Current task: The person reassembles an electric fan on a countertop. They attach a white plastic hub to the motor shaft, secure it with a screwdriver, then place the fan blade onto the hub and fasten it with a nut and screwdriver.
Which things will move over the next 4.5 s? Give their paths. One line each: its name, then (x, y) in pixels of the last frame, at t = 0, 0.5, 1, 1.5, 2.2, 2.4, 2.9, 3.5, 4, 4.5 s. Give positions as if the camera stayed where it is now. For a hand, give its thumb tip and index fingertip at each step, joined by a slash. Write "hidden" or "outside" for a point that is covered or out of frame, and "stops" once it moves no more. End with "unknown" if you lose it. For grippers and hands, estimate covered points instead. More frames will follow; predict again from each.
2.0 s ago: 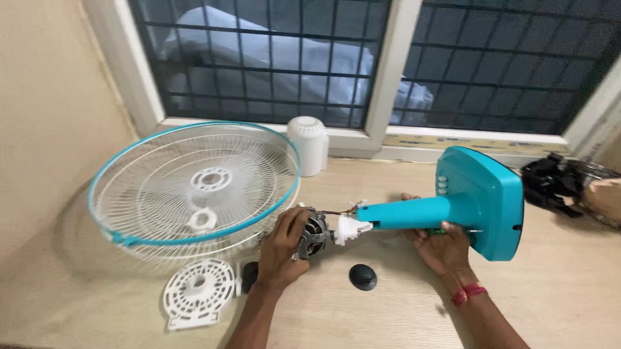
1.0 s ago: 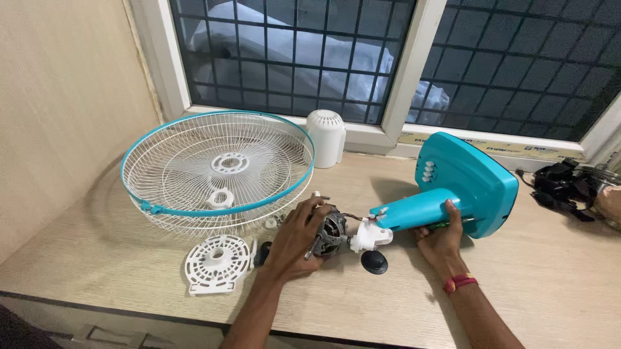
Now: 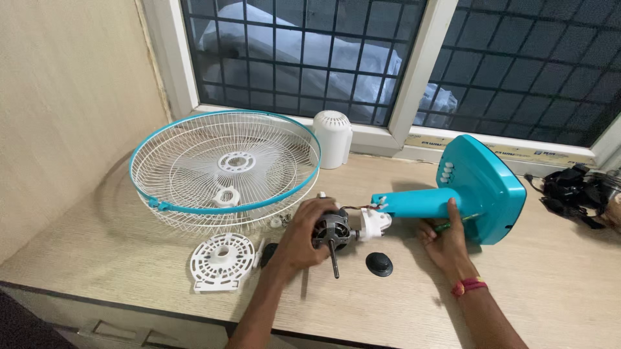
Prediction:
fan motor with white bracket: (331, 230) (337, 234) (341, 242) (340, 239) (334, 234) (337, 234) (346, 203) (348, 229) (342, 238) (348, 221)
green screwdriver: (453, 223) (447, 221) (445, 219) (437, 216) (418, 226) (413, 233) (412, 229) (406, 233) (406, 232) (440, 219)
left hand: (325, 249)/(335, 210) (366, 206)/(349, 196) (392, 220)/(369, 225) (365, 205)/(354, 205) (351, 230)/(322, 240) (350, 228)/(323, 234) (355, 226)/(335, 199) (339, 249)/(349, 205) (319, 246)/(344, 213) (357, 255)/(353, 196)
right hand: (453, 199)/(433, 210) (443, 198)/(430, 212) (443, 196)/(427, 213) (433, 198)/(425, 221) (399, 226)/(394, 235) (385, 247)/(384, 244) (383, 241)/(385, 235) (386, 248)/(393, 237) (389, 254)/(398, 239) (404, 229)/(404, 220)

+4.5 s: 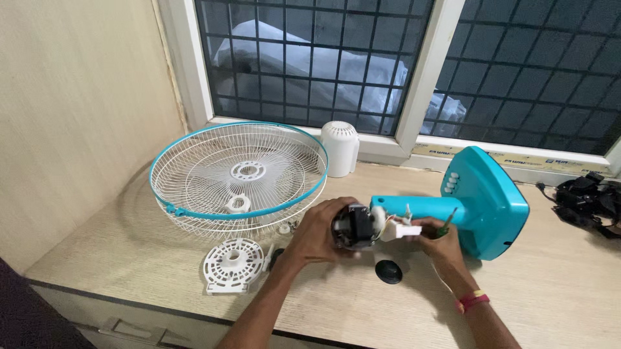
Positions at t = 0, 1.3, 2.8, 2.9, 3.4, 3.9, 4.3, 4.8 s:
teal fan base with stand: (468, 206) (482, 206) (480, 200) (479, 200) (478, 197) (474, 195) stops
fan motor with white bracket: (354, 227) (365, 252) (372, 255) (373, 258) stops
green screwdriver: (445, 226) (468, 232) (468, 233) (469, 231) stops
left hand: (362, 260)/(358, 202) (353, 251)/(368, 239) (363, 267)/(361, 237) (363, 269)/(365, 243) (360, 268)/(358, 239) (363, 270)/(362, 241) (360, 264)/(359, 238) (360, 273)/(363, 240)
right hand: (410, 235)/(410, 227) (463, 211)/(453, 224) (469, 208)/(455, 217) (469, 208)/(455, 216) (473, 207)/(456, 217) stops

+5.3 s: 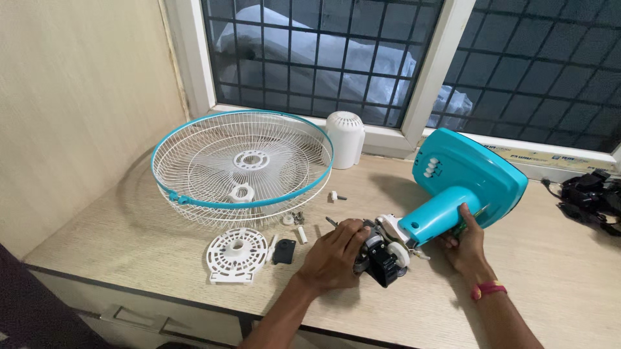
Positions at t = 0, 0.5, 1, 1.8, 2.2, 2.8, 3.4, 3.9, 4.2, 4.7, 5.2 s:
teal fan base with stand: (461, 189) (458, 187) (459, 185) (459, 180) (464, 181) (480, 180) (480, 182) stops
fan motor with white bracket: (377, 253) (378, 255) (380, 250) (384, 252) (386, 251) stops
green screwdriver: (466, 223) (461, 222) (455, 215) (437, 223) (442, 219) (451, 218) (456, 222) (449, 231) (447, 231) (454, 236) (459, 233)
black plastic gearbox cover: (283, 251) (283, 251) (283, 251) (283, 251) (283, 251) (283, 251) (283, 251) (285, 252) (286, 253) (314, 261) (340, 254)
left hand: (362, 264)/(365, 231) (362, 264)/(368, 234) (369, 258)/(374, 231) (377, 285)/(380, 236) (377, 280)/(384, 231) (366, 272)/(377, 231) (370, 267)/(374, 230) (302, 254)/(297, 226) (293, 263)/(283, 241) (326, 274)/(315, 241) (345, 264)/(335, 235)
right hand: (465, 204)/(453, 219) (466, 200)/(448, 214) (451, 200)/(435, 225) (416, 217)/(422, 234) (418, 214)/(423, 231) (431, 211)/(427, 227) (438, 213)/(461, 221) (438, 216)/(441, 228) (443, 223)/(446, 226) (449, 233)/(454, 243) (452, 218)/(460, 224)

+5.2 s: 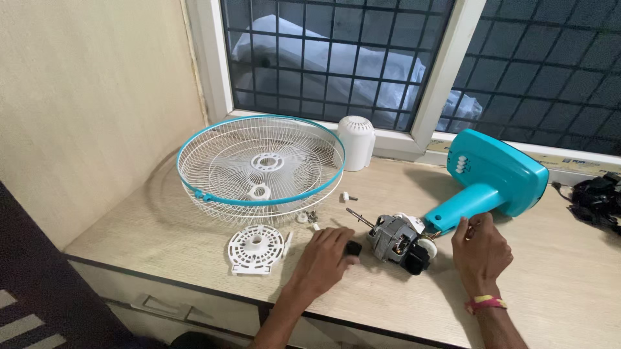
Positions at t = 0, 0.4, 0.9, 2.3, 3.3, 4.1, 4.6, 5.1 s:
green screwdriver: (470, 233) (463, 242) (454, 255) stops
black plastic gearbox cover: (352, 249) (318, 254) stops
thin white plastic shaft: (287, 244) hidden hidden (318, 228) (283, 212) (301, 219) (292, 219) (302, 225)
white tubular plastic knob: (316, 228) (316, 228) (316, 228) (343, 220) hidden (338, 226) stops
small white plastic gear: (302, 217) (302, 217) (302, 217) (302, 217) (302, 217) (320, 217) (318, 222) (317, 222)
left hand: (357, 261)/(347, 233) (297, 240)/(290, 231) (287, 250)/(286, 236) (313, 234)/(318, 221) (287, 218)/(287, 217) (306, 229)/(303, 218) (307, 221)/(302, 215) (311, 228)/(310, 218)
right hand: (463, 219)/(471, 225) (424, 235)/(430, 237) (338, 263)/(346, 237) (340, 225)/(341, 219) (320, 241)/(308, 217) (320, 218)/(318, 208) (322, 223)/(315, 221) (321, 223)/(315, 219)

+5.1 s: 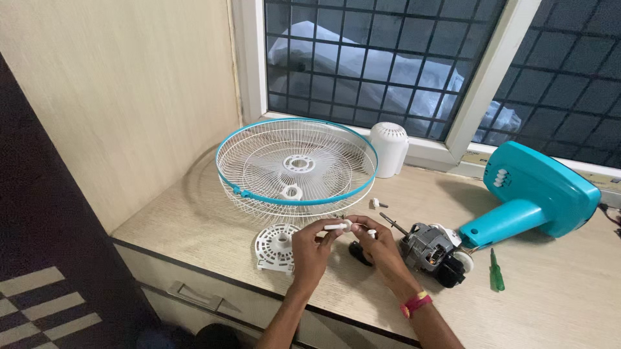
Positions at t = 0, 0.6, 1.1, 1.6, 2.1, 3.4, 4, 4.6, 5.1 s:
white tubular plastic knob: (372, 233) (375, 231) (377, 229) (379, 229) (371, 230) (371, 233) (372, 232) (373, 232) (386, 230)
small white plastic gear: (346, 226) (346, 226) (354, 216) (356, 216) (352, 224) (347, 231) (348, 231) (345, 224) (363, 215)
left hand: (343, 231)/(342, 221) (342, 221)/(343, 216) (335, 222)/(334, 216) (348, 232)/(345, 226) (339, 230)/(332, 224) (340, 232)/(340, 223) (344, 234)/(344, 224) (339, 229)/(336, 220) (334, 226)/(333, 220)
right hand: (352, 227)/(346, 223) (357, 222)/(344, 224) (358, 225)/(357, 213) (360, 224)/(359, 210) (350, 231)/(352, 218) (352, 226)/(346, 227) (358, 226)/(354, 240) (346, 232)/(347, 225) (361, 224)/(364, 211)

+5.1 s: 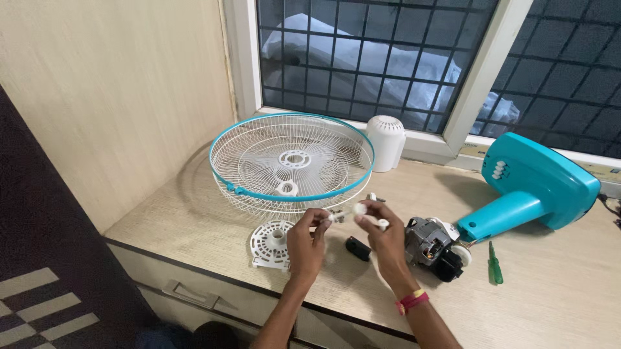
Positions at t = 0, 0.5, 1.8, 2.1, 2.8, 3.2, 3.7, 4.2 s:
black plastic gearbox cover: (357, 248) (357, 248) (357, 248) (354, 243) (357, 241) (351, 224) (347, 222) (343, 223)
thin white plastic shaft: (333, 217) (330, 217) (320, 221) (322, 227) (321, 221) (327, 225) (335, 224) (340, 223)
white tubular plastic knob: (382, 224) (374, 225) hidden hidden (367, 242) (370, 238) stops
small white plastic gear: (359, 209) (351, 213) (338, 230) (331, 228) (328, 223) (335, 227) stops
left hand: (330, 222)/(328, 215) (330, 220)/(328, 213) (333, 224)/(332, 222) (338, 231)/(335, 224) (335, 230)/(330, 212) (337, 229)/(335, 218) (336, 228)/(333, 216) (340, 236)/(337, 215)
right hand: (356, 218)/(360, 205) (348, 222)/(355, 206) (350, 218)/(350, 217) (348, 246)/(352, 231) (349, 246)/(359, 232) (343, 234)/(354, 215) (342, 232)/(349, 210) (342, 233)/(349, 217)

